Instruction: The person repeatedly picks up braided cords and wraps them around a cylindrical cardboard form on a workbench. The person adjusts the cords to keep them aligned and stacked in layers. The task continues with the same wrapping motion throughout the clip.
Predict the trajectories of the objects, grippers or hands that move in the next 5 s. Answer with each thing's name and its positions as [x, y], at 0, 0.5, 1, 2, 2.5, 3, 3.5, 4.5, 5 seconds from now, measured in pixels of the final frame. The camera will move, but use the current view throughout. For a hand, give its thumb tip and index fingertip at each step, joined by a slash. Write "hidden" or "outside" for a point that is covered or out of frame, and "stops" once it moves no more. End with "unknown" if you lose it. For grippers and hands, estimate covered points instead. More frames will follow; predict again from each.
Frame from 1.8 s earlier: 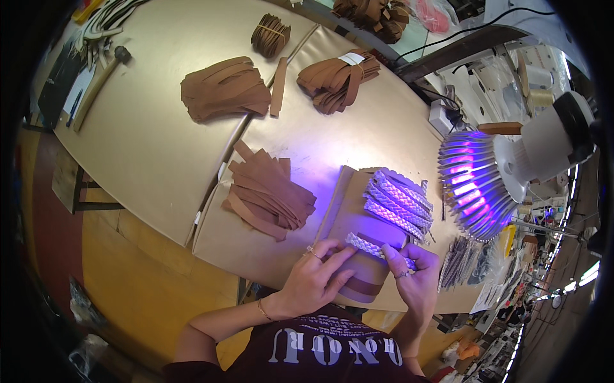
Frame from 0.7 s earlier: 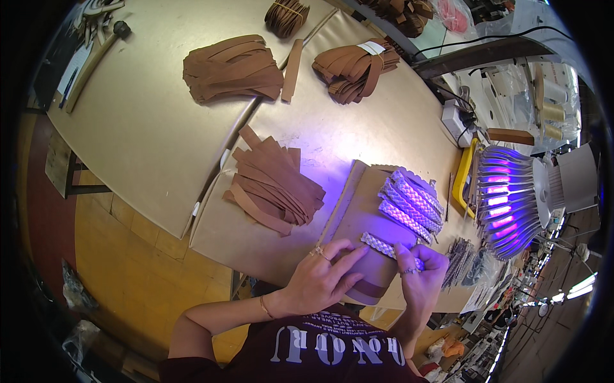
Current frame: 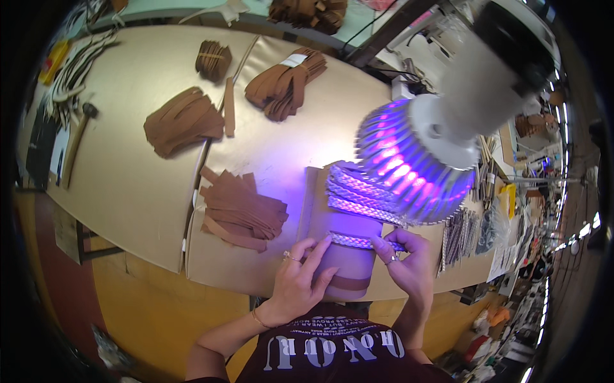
silver braided strip: [363, 243] [348, 241] [343, 243] [336, 236] [342, 237] [334, 237] [328, 235] [330, 239] [353, 231]
left hand: [335, 268]/[329, 237] [324, 267]/[319, 237] [325, 267]/[319, 238] [343, 280]/[351, 248] [348, 285]/[346, 247] [350, 292]/[346, 246] [353, 294]/[346, 247] [356, 290]/[347, 241] [368, 281]/[358, 228]
right hand: [372, 240]/[380, 248] [358, 241]/[369, 247] [383, 248]/[384, 235] [373, 245]/[371, 234] [385, 250]/[395, 238] [369, 244]/[382, 241] [359, 241]/[372, 237] [354, 245]/[357, 239] [391, 237]/[389, 237]

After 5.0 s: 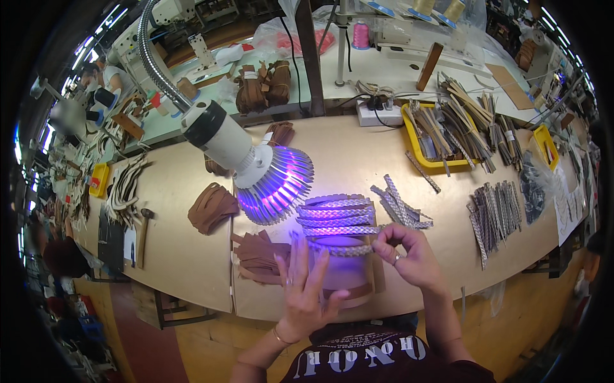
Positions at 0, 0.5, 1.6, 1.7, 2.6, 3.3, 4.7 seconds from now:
silver braided strip: [341, 251] [349, 232] [339, 234] stops
brown leather strip: [349, 293] [349, 293] [341, 266] stops
silver braided strip: hidden hidden hidden hidden [478, 229] [477, 228] [379, 235]
left hand: [348, 289]/[321, 246] [353, 253]/[330, 205] [305, 267]/[299, 264] [307, 266]/[301, 262] [291, 269]/[289, 262] [444, 289]/[452, 265] [341, 237]/[341, 212]
right hand: [373, 246]/[376, 248] [376, 246]/[383, 237] [358, 267]/[366, 265] [360, 267]/[368, 265] [481, 249]/[482, 246] [484, 247]/[477, 248] [401, 246]/[401, 238]

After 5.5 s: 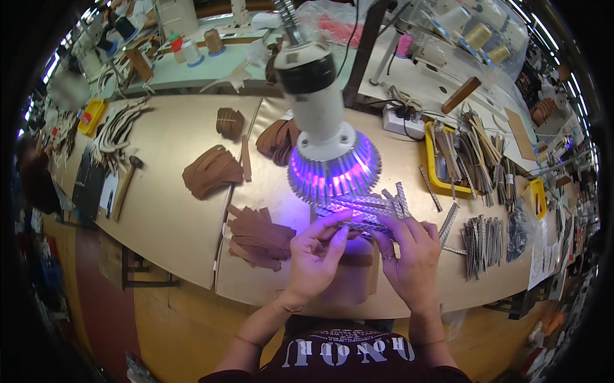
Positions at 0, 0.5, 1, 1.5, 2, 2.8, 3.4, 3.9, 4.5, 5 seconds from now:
silver braided strip: [360, 226] [392, 248] [395, 254] [361, 264] [359, 264] [359, 264] [357, 265] [361, 267] [352, 264] [349, 264]
left hand: [341, 233]/[343, 213] [322, 263]/[323, 252] [335, 259]/[333, 252] [335, 275]/[335, 263] [337, 279]/[337, 265] [339, 280]/[338, 265] [341, 281]/[336, 259] [337, 280]/[333, 258] [329, 280]/[323, 257] [345, 297]/[341, 267]
right hand: [374, 236]/[386, 216] [373, 261]/[384, 255] [379, 263]/[392, 256] [363, 264]/[376, 271] [355, 259]/[365, 271] [359, 259]/[369, 273] [354, 260]/[364, 270] [371, 264]/[386, 271] [361, 261]/[373, 268] [359, 257]/[368, 264]

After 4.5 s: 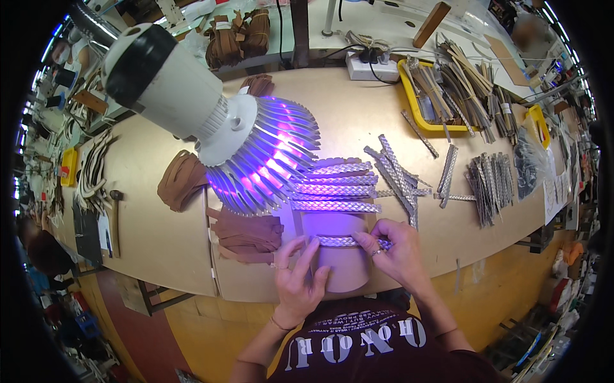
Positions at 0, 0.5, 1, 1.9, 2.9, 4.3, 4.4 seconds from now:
silver braided strip: [345, 241] [342, 243] [341, 243] [337, 249] [336, 181] hidden hidden
left hand: [325, 264]/[312, 241] [347, 279]/[334, 248] [348, 281]/[342, 251] [343, 286]/[337, 256] [342, 241]/[310, 191] [259, 229]/[258, 227] [254, 228]/[254, 226]
right hand: [355, 237]/[371, 240] [349, 236]/[363, 239] [369, 233]/[383, 240] [361, 234]/[368, 241] [361, 183]/[372, 193] [291, 264]/[286, 250] [293, 264]/[287, 250]

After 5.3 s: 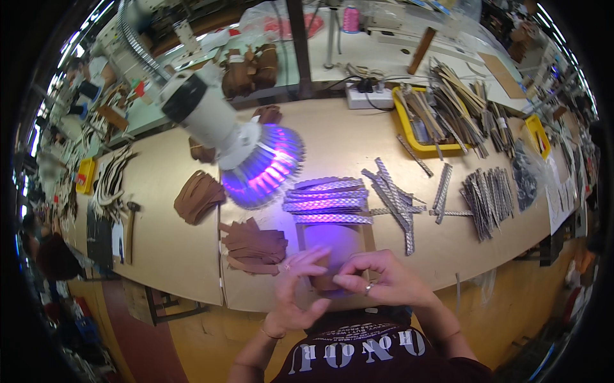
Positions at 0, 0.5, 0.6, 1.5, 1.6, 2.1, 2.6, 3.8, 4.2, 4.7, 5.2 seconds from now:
brown leather strip: [328, 282] [341, 253] [339, 253] [337, 251] [337, 251] [337, 251] [337, 251] [337, 251] [337, 251] [342, 254] [334, 253]
silver braided strip: [441, 191] [441, 191] [441, 191] [438, 198] [445, 209] [435, 207] [432, 222] [332, 215] [319, 238] [340, 253] [331, 249]
silver braided strip: [445, 194] [445, 194] [445, 194] [439, 200] [446, 212] [453, 220] [466, 205] [454, 209] stops
silver braided strip: [455, 214] [455, 214] [455, 214] [455, 214] [455, 214] [458, 230] [463, 235] [448, 247] stops
left hand: [329, 292]/[326, 275] [303, 258]/[302, 251] [302, 255]/[301, 249] [407, 292]/[417, 274] [429, 272]/[432, 243] [425, 233]/[425, 218] [408, 258]/[412, 238] [287, 235]/[278, 216] [320, 279]/[309, 245] [326, 263]/[319, 249] [324, 257]/[319, 244]
right hand: [337, 280]/[336, 282] [358, 249]/[364, 251] [358, 247]/[365, 251] [450, 220]/[449, 220] [455, 230]/[454, 229] [466, 240]/[465, 238] [479, 224]/[477, 223] [359, 206]/[351, 193] [325, 206]/[315, 202] [355, 252]/[354, 238] [340, 253]/[342, 234]

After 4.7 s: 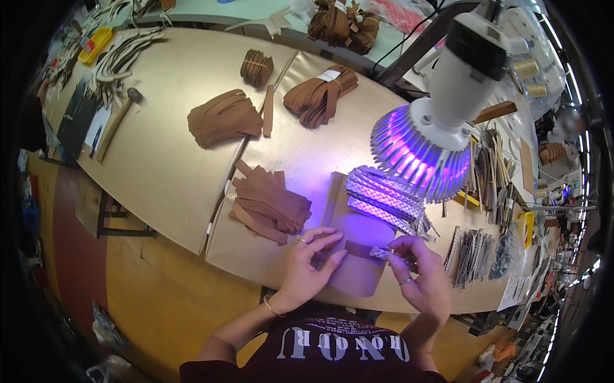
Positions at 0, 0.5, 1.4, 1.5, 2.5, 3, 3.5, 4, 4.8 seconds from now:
silver braided strip: [383, 255] [372, 247] [359, 249] [359, 249] [353, 242] [373, 253] [371, 249] [362, 248] [355, 246]
left hand: [342, 253]/[340, 236] [347, 248]/[346, 232] [336, 248]/[336, 223] [336, 248]/[336, 223] [334, 242]/[332, 227] [334, 259]/[347, 239] [332, 265]/[351, 248] [326, 264]/[347, 247] [321, 262]/[336, 246]
right hand: [390, 258]/[393, 244] [373, 252]/[382, 234] [360, 250]/[373, 228] [360, 250]/[373, 227] [353, 243]/[366, 214] [377, 256]/[390, 238] [388, 249]/[402, 234] [385, 251]/[394, 244] [383, 250]/[381, 261]

